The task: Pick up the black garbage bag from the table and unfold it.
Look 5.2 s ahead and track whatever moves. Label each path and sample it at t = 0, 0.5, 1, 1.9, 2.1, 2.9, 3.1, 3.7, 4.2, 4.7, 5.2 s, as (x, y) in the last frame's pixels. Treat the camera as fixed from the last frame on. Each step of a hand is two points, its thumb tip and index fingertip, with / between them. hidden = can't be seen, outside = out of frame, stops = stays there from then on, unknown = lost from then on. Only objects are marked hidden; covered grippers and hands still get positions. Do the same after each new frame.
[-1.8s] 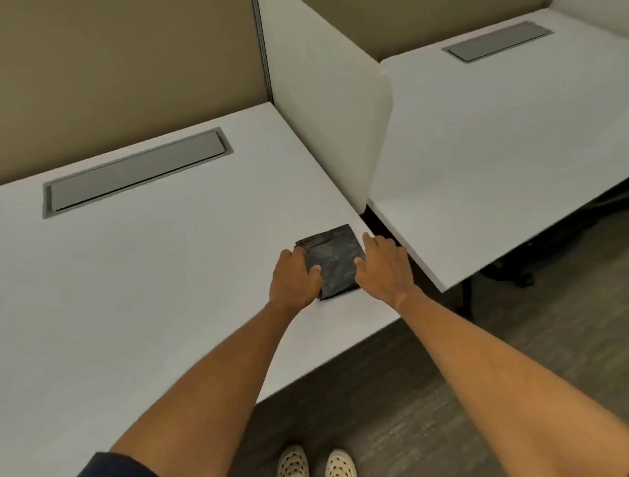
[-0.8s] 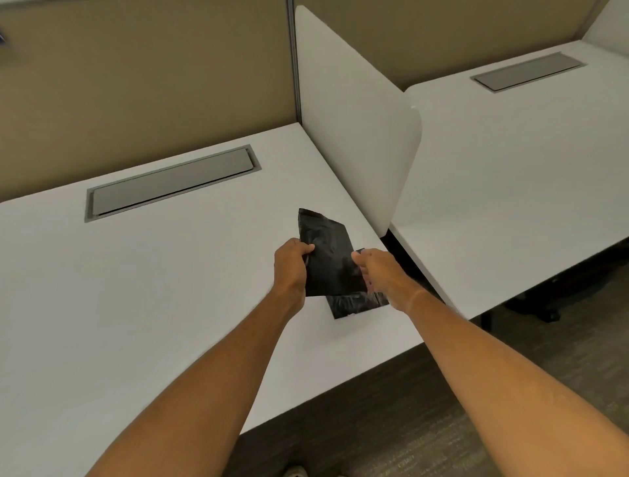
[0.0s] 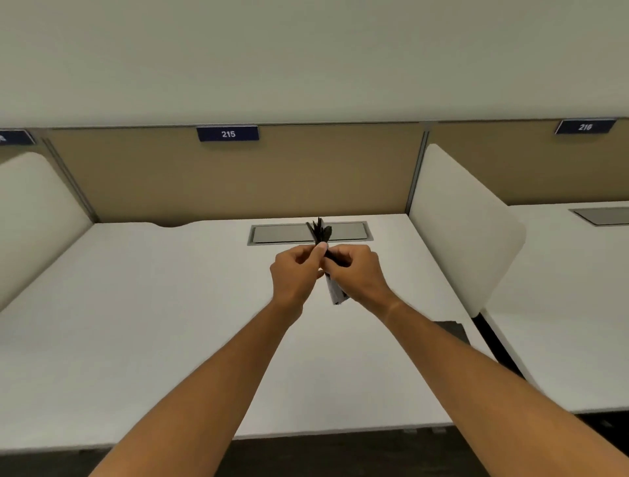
black garbage bag: (327, 261) (210, 279) (204, 271) (211, 293) (208, 310) (219, 282) (224, 283) (199, 275) (195, 247) (166, 227) (112, 256)
left hand: (322, 244)/(325, 248) (201, 256)/(213, 268) (130, 260)/(137, 272) (66, 290)/(73, 293) (68, 283)/(72, 287) (175, 203)/(175, 201) (162, 226)/(152, 232) (178, 209)/(180, 207) (86, 170)/(107, 168) outside/(6, 126) outside
right hand: (320, 254)/(319, 257) (207, 266)/(206, 273) (273, 255)/(272, 259) (332, 236)/(329, 235) (308, 227)/(309, 229) (245, 191)/(247, 195) (248, 187)/(250, 188) (243, 212)/(239, 204) (310, 201)/(310, 197) (303, 143)/(300, 137) (247, 208)/(251, 210)

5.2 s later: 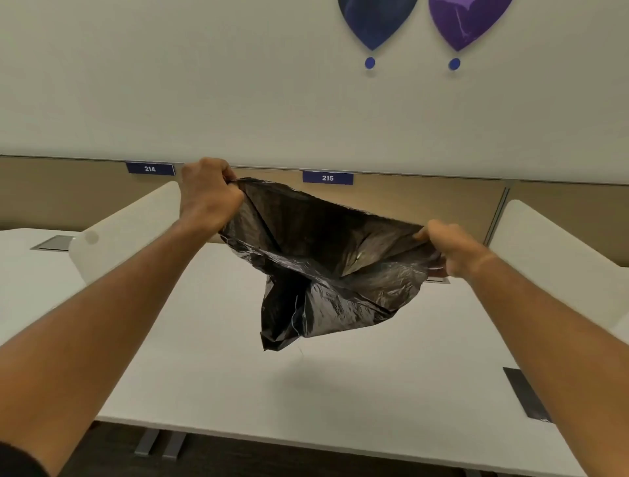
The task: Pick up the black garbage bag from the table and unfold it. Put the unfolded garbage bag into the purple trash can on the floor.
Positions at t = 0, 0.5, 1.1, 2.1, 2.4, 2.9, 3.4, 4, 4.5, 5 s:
black garbage bag: (324, 266) (262, 295) (195, 400) outside outside outside outside outside outside outside
left hand: (230, 180)/(236, 176) (123, 208)/(132, 199) outside/(8, 414) outside outside outside outside outside outside outside
right hand: (413, 240)/(414, 242) (375, 264)/(379, 261) (302, 367)/(299, 361) outside outside outside outside outside outside outside

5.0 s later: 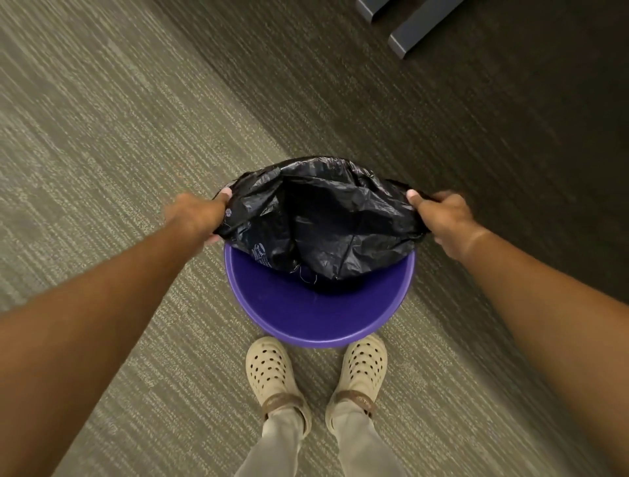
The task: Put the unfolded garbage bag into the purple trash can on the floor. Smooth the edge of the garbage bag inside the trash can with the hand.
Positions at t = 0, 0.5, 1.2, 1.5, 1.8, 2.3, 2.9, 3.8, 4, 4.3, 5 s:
black garbage bag: (319, 218) (323, 221) (318, 246) (318, 251) (316, 250) (316, 248) (317, 249) (315, 244) (319, 246) (317, 248) (322, 244)
left hand: (229, 191)/(213, 208) (212, 251)/(203, 236) (231, 309)/(229, 297) (244, 328)/(243, 307) (255, 332)/(255, 319) (254, 327)/(252, 313) (213, 245)/(217, 249) (321, 280)/(314, 243) (316, 285)/(305, 249) (311, 291)/(294, 252) (320, 253)/(319, 219)
right hand: (407, 188)/(423, 200) (435, 254)/(441, 239) (402, 331)/(398, 325) (392, 334)/(393, 328) (392, 324)/(392, 317) (396, 315)/(392, 306) (418, 236)/(418, 242) (316, 272)/(306, 240) (333, 272)/(317, 235) (344, 271)/(335, 226) (299, 300)/(304, 271)

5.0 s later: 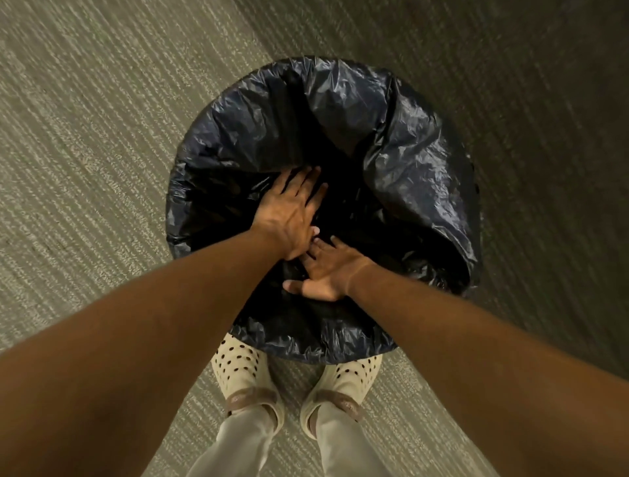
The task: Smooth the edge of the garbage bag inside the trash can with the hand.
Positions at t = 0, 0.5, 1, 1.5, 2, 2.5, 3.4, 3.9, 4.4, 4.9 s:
left hand: (320, 222)/(324, 175) (305, 240)/(312, 192) (295, 255)/(285, 214) (276, 263)/(273, 218) (288, 251)/(283, 213) (291, 230)/(283, 184) (313, 280)/(297, 210) (293, 283)/(288, 221) (229, 85)/(232, 122) (217, 78)/(236, 115)
right hand: (285, 282)/(296, 243) (311, 275)/(306, 226) (319, 252)/(317, 203) (298, 253)/(302, 212) (316, 260)/(323, 216) (330, 217)/(330, 180) (307, 286)/(329, 230) (361, 265)/(383, 205) (454, 110)/(439, 150) (468, 92)/(435, 136)

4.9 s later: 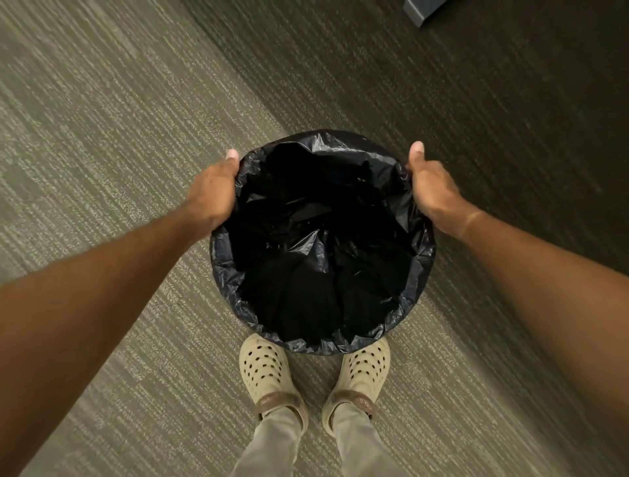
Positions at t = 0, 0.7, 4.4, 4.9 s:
left hand: (237, 152)/(250, 171) (248, 147)/(253, 168) (198, 254)/(207, 257) (202, 260)/(217, 258)
right hand: (417, 142)/(403, 170) (389, 128)/(387, 162) (451, 265)/(424, 275) unknown

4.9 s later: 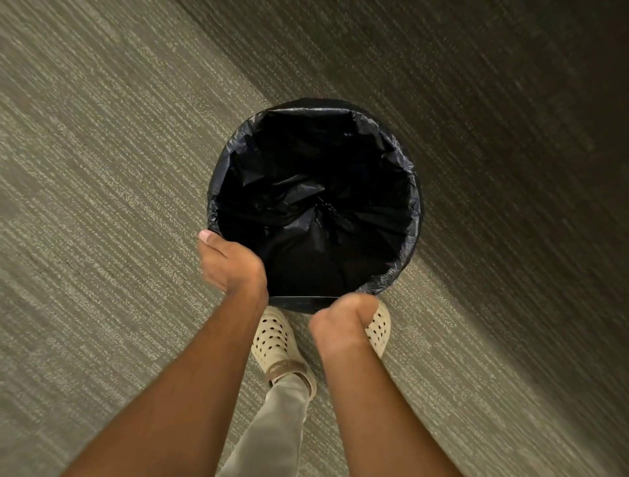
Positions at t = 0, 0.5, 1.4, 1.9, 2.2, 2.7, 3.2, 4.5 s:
black garbage bag: (316, 204) (315, 205) (314, 206) (314, 204) (314, 207) (317, 211) (380, 133) outside
purple trash can: (316, 205) (316, 205) (316, 205) (316, 205) (316, 205) (317, 212) (382, 130) outside
left hand: (201, 233)/(215, 232) (202, 234)/(219, 234) (216, 258)/(218, 265) (261, 297)/(279, 296) (237, 290)/(249, 291) (211, 211)/(205, 195) (259, 97)/(261, 86) outside

